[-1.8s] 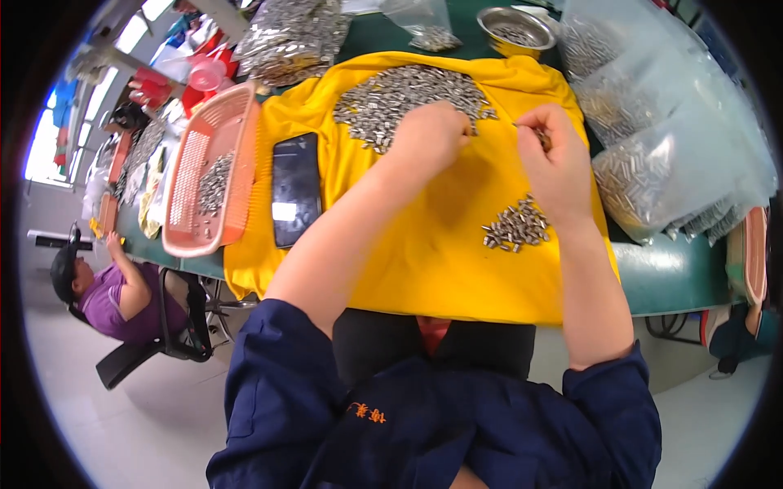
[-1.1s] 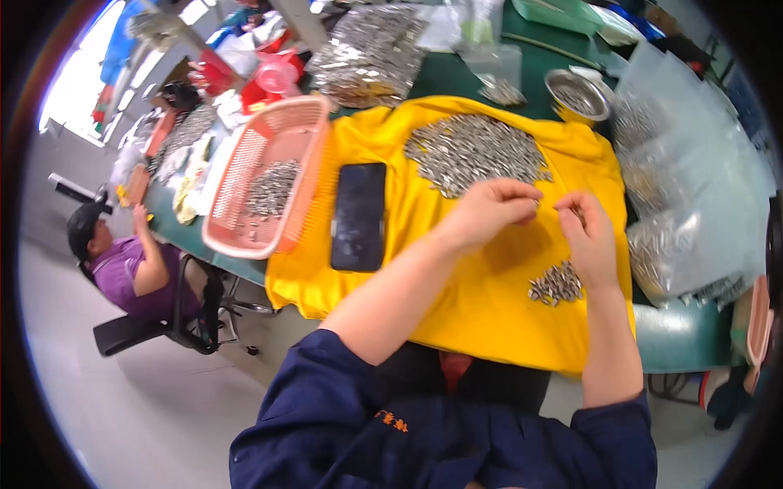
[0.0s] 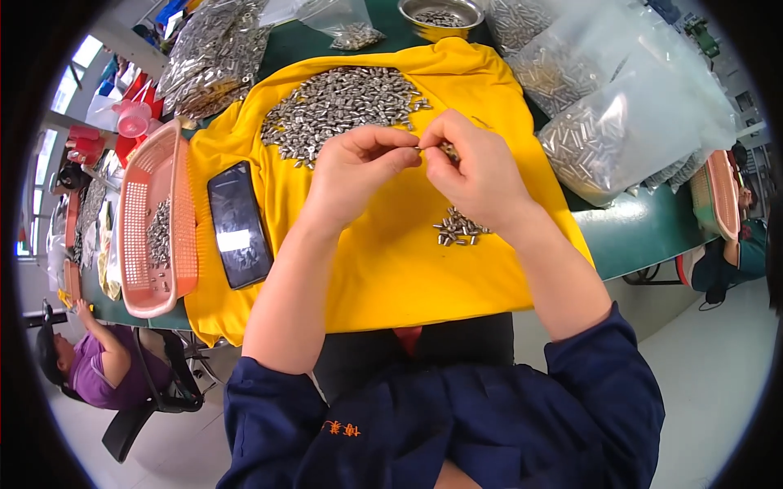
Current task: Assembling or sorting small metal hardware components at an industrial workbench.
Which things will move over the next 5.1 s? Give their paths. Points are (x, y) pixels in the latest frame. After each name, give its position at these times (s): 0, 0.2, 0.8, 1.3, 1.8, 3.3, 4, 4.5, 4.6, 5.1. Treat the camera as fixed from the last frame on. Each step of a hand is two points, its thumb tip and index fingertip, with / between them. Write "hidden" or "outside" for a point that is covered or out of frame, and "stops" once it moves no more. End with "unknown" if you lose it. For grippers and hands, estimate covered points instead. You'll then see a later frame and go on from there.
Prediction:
bunch of thin brass pins: (448, 150) (452, 152) (455, 152) (446, 155) (465, 141) (453, 152) (455, 145) stops
small silver metal cap: (417, 148) (415, 150) (418, 151) (417, 151) (387, 138) hidden hidden hidden hidden hidden
small silver metal cap: hidden hidden hidden hidden hidden (416, 149) (418, 139) (401, 128) (406, 133) (412, 144)
left hand: (408, 153)/(411, 141) (398, 150)/(400, 138) (407, 155)/(410, 141) (408, 155)/(412, 144) (387, 149)/(390, 138) (403, 150)/(411, 140) (410, 144)/(413, 129) (392, 130)/(397, 118) (395, 135)/(397, 123) (404, 149)/(410, 133)
right hand: (428, 153)/(431, 145) (434, 150)/(437, 144) (435, 151)/(434, 145) (428, 156)/(434, 146) (441, 145)/(447, 136) (432, 153)/(435, 147) (434, 143)/(433, 138) stops

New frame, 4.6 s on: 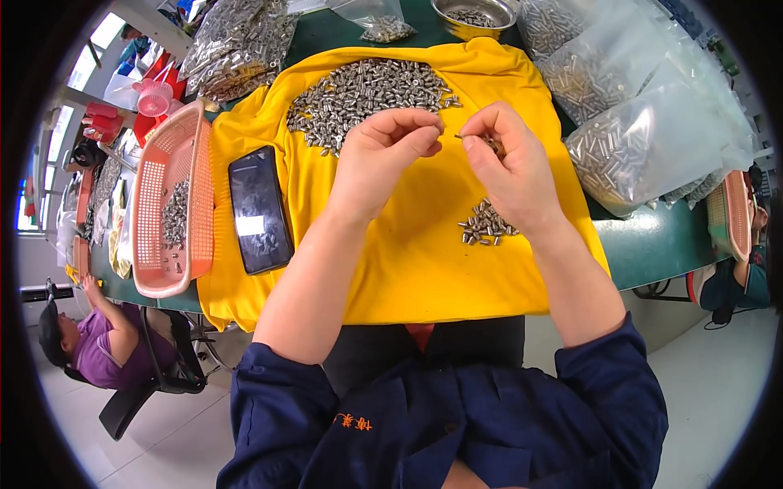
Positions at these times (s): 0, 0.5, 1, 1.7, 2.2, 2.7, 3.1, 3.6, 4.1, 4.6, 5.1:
bunch of thin brass pins: (493, 145) (493, 145) (489, 149) (484, 152) (492, 141) (479, 155) (472, 156) (495, 143) (509, 124) (489, 133) (488, 133)
small silver metal cap: (440, 128) (446, 140) (449, 142) (453, 145) (441, 136) (448, 152) (441, 155) hidden hidden hidden hidden
left hand: (429, 130)/(432, 118) (438, 145)/(444, 129) (438, 141)/(446, 128) (443, 146)/(449, 135) (427, 140)/(431, 129) (435, 152)/(440, 144) (439, 158)/(442, 147) (436, 48)/(437, 42) (396, 89)/(392, 71) (385, 121)/(385, 116) (388, 110)/(386, 99)
right hand: (467, 143)/(467, 136) (465, 145)/(466, 138) (467, 147)/(468, 140) (467, 148)/(466, 142) (472, 140)/(475, 134) (462, 155)/(464, 148) (458, 154)/(461, 146) (480, 133)/(488, 125) (494, 120)/(496, 114) (471, 132)/(478, 124) (472, 130)/(474, 123)

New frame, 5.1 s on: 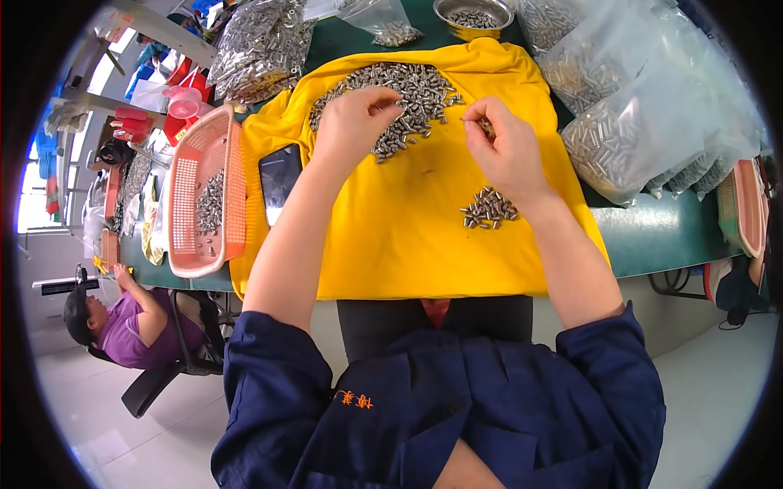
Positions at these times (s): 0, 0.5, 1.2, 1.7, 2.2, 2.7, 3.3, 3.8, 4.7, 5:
bunch of thin brass pins: (486, 128) (485, 128) (482, 141) (478, 152) (490, 143) (476, 153) (501, 129) (502, 125) (489, 134) (487, 143)
small silver metal cap: (401, 104) (413, 192) (450, 144) (455, 151) (444, 142) (451, 151) (444, 115) hidden hidden hidden
left hand: (399, 110)/(398, 101) (407, 192)/(411, 184) (438, 144)/(445, 134) (446, 155)/(451, 145) (438, 147)/(441, 134) (443, 154)/(445, 145) (438, 114)/(437, 109) (417, 90)/(412, 73) (437, 138)/(442, 126) (442, 144)/(448, 135)
right hand: (470, 127)/(473, 120) (470, 128)/(472, 121) (463, 142)/(465, 141) (461, 154)/(466, 146) (467, 147)/(472, 139) (460, 154)/(463, 147) (483, 133)/(486, 126) (481, 123)/(484, 115) (471, 134)/(471, 129) (466, 144)/(467, 140)

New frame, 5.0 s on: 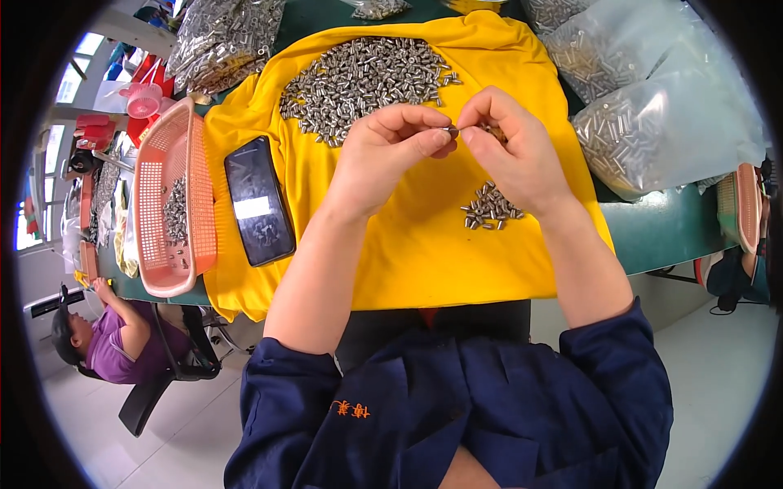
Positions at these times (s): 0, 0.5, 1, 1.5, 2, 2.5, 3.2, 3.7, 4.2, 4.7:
bunch of thin brass pins: (492, 132) (479, 141) (489, 131) (488, 134) (486, 138) (483, 139) (533, 95) (511, 103) (499, 124) (489, 134)
small silver metal cap: (451, 131) (449, 136) (434, 125) (440, 131) (447, 136) (450, 136) hidden hidden hidden hidden
small silver metal cap: hidden hidden hidden hidden hidden hidden hidden (360, 154) (451, 125) (458, 131)
left hand: (437, 132)/(443, 121) (440, 142)/(443, 130) (424, 128)/(427, 116) (430, 131)/(436, 117) (433, 134)/(440, 124) (440, 140)/(443, 127) (431, 154)/(434, 131) (362, 160)/(359, 151) (444, 128)/(448, 114) (448, 134)/(451, 123)
right hand: (467, 133)/(467, 129) (459, 143)/(465, 134) (472, 128)/(477, 120) (466, 134)/(469, 127) (463, 138)/(466, 131) (461, 142)/(467, 134) (506, 88)/(506, 85) (487, 97)/(486, 93) (475, 124)/(476, 120) (471, 135)/(474, 128)

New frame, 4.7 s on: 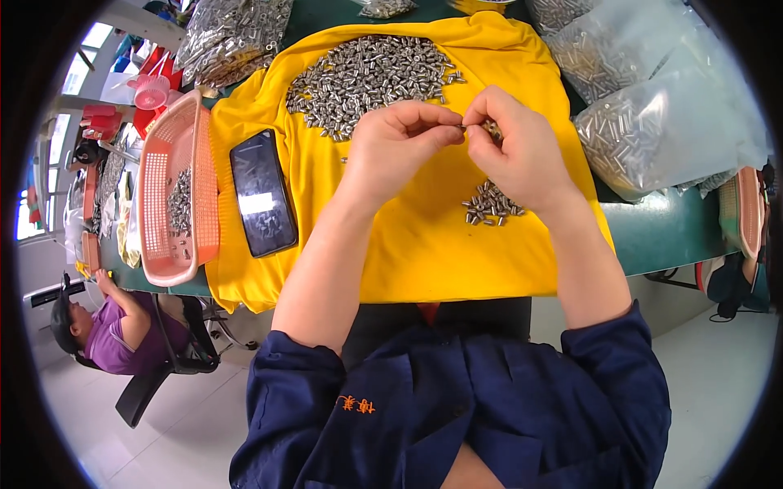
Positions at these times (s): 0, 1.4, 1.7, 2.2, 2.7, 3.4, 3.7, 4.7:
bunch of thin brass pins: (492, 130) (494, 126) (487, 133) (517, 109) (517, 105) (496, 122) (492, 128) (500, 125)
small silver metal cap: (461, 127) (456, 125) (457, 127) (434, 113) hidden hidden hidden hidden
small silver metal cap: (344, 160) (344, 160) (344, 160) (344, 160) (344, 160) (452, 125) (456, 131) (437, 127)
left hand: (452, 130)/(455, 119) (440, 124)/(447, 114) (445, 128)/(449, 119) (434, 122)/(438, 112) (337, 148)/(343, 137) (442, 130)/(448, 117) (447, 133)/(453, 121) (426, 130)/(426, 120)
right hand: (474, 131)/(477, 124) (472, 127)/(473, 123) (470, 133)/(474, 128) (492, 106)/(495, 100) (495, 96)/(498, 91) (475, 122)/(476, 119) (473, 131)/(473, 126) (481, 120)/(488, 114)

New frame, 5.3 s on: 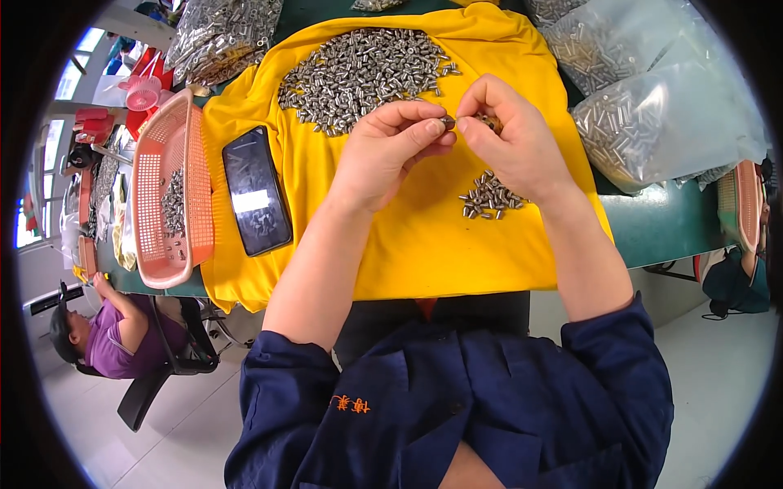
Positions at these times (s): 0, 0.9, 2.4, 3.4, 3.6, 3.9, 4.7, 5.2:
bunch of thin brass pins: (488, 122) (511, 87) (487, 122) (493, 116) (491, 117) (485, 125) (521, 87) (514, 95)
small silver metal cap: (448, 122) (506, 157) hidden hidden hidden hidden hidden hidden
small silver metal cap: hidden hidden hidden hidden hidden hidden (414, 103) (437, 98)
left hand: (429, 123)/(437, 110) (477, 178)/(486, 164) (445, 121)/(448, 111) (433, 114)/(439, 102) (435, 117)/(441, 105) (442, 123)/(445, 112) (406, 108)/(409, 102) (428, 108)/(430, 101)
right hand: (464, 125)/(469, 120) (495, 83)/(494, 83) (469, 122)/(472, 115) (470, 115)/(470, 112) (466, 119)/(468, 113) (464, 122)/(469, 118) (499, 81)/(498, 79) (489, 90)/(489, 88)

